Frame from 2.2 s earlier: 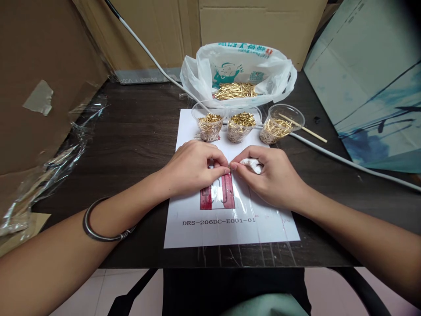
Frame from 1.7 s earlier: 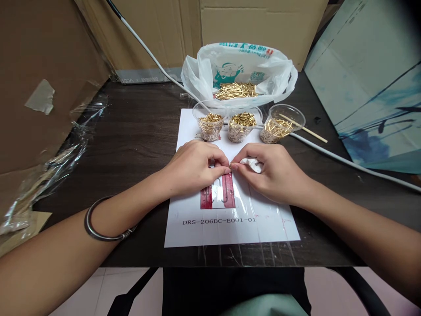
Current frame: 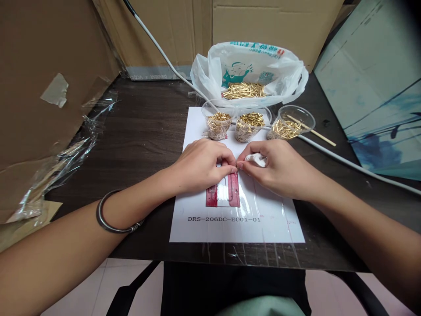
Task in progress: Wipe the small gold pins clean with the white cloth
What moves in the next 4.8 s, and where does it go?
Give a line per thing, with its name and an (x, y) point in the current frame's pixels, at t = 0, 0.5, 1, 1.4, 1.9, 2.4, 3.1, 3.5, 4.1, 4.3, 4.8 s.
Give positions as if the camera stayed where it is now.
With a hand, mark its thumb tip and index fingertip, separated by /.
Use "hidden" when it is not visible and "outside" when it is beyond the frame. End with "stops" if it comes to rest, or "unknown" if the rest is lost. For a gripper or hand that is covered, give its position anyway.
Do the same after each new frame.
crumpled white cloth: (256, 160) (258, 163) (258, 164) (259, 165) (256, 167) (256, 165) (260, 160) (260, 165) (259, 165) (260, 166) (264, 173)
small gold pin: (237, 167) (238, 167) (238, 168) (238, 169) (237, 168) (237, 168) (241, 158) (244, 158) (244, 160) (245, 162) hidden
left hand: (235, 168)/(234, 170) (234, 168)/(233, 171) (234, 167)/(233, 171) (235, 168)/(234, 171) (235, 168)/(235, 171) (234, 168)/(234, 171) (238, 162)/(240, 166) (242, 163)/(243, 165) (241, 164)/(241, 166) (240, 167)/(240, 168) (241, 170)/(242, 170)
right hand: (240, 163)/(238, 167) (243, 165)/(241, 168) (244, 166)/(242, 170) (242, 167)/(243, 169) (243, 168)/(241, 169) (243, 165)/(241, 168) (246, 156)/(242, 160) (248, 155)/(258, 173) (246, 166)/(247, 171) (248, 164)/(253, 180) (251, 162)/(265, 181)

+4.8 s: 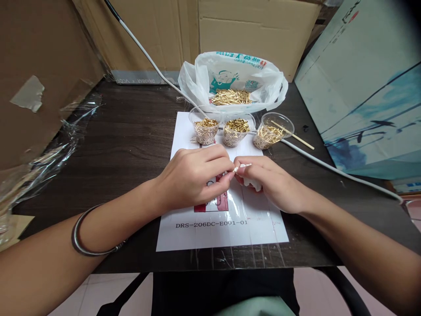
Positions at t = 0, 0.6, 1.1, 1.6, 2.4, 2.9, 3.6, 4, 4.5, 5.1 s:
left hand: (228, 175)/(229, 175) (229, 177)/(229, 176) (228, 176)/(229, 176) (225, 168)/(224, 168) (222, 174)/(222, 174) stops
right hand: (237, 168)/(250, 185) (235, 169)/(247, 187) (235, 166)/(248, 184) (235, 166)/(246, 179) (227, 169)/(236, 179) (227, 170)/(235, 180) stops

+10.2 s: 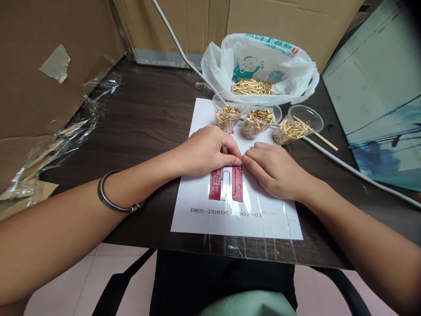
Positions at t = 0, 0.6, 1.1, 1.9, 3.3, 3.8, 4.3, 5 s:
crumpled white cloth: hidden hidden hidden (298, 147) (332, 119) (346, 114) (294, 152) (292, 156)
left hand: (240, 161)/(241, 164) (240, 161)/(242, 164) (238, 162)/(240, 164) (242, 158)/(246, 161) (246, 161)/(242, 166) (244, 154)/(235, 166) (252, 156)/(255, 153) (252, 146)/(258, 143)
right hand: (243, 161)/(255, 172) (244, 162)/(254, 171) (242, 163)/(253, 171) (276, 137)/(285, 155) (296, 123)/(298, 123) (310, 111)/(310, 113) (257, 146)/(253, 148) (263, 147)/(256, 142)

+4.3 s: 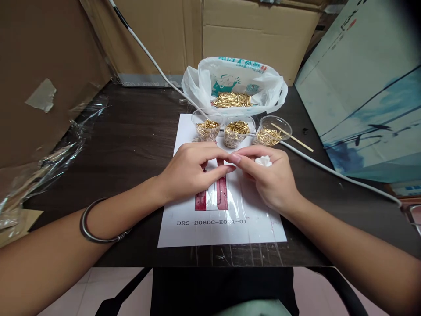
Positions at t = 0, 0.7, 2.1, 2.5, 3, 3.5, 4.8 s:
crumpled white cloth: (263, 162) (264, 164) (249, 166) (248, 161) (251, 160) (249, 161) (240, 169)
small gold pin: hidden (231, 154) (233, 163) (234, 164) (234, 163) (234, 162) (234, 169)
left hand: (231, 167)/(234, 163) (229, 158)/(235, 155) (229, 170)/(230, 172) (230, 170)/(230, 176) (230, 170)/(231, 173) (228, 172)/(229, 176) (231, 176)/(230, 179)
right hand: (231, 159)/(230, 160) (239, 158)/(232, 154) (245, 154)/(237, 155) (238, 163)/(229, 157) (233, 163)/(225, 154) (249, 155)/(238, 161) (241, 158)/(250, 178)

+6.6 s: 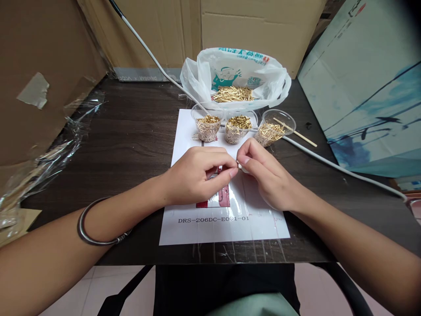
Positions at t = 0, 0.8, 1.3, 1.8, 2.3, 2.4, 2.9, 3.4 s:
crumpled white cloth: (241, 167) (246, 161) (245, 160) (244, 164) (244, 161) (243, 161) (241, 167) (248, 158)
left hand: (235, 173)/(232, 179) (233, 167)/(238, 171) (236, 170)/(232, 178) (236, 170)/(235, 177) (235, 165)/(237, 171) (235, 165)/(236, 172) (232, 169)/(233, 174) (235, 161)/(238, 168)
right hand: (241, 155)/(245, 167) (234, 164)/(245, 166) (243, 157)/(244, 155) (247, 153)/(248, 164) (239, 161)/(242, 164) (239, 161)/(243, 167) (238, 154)/(251, 172) (237, 160)/(243, 164)

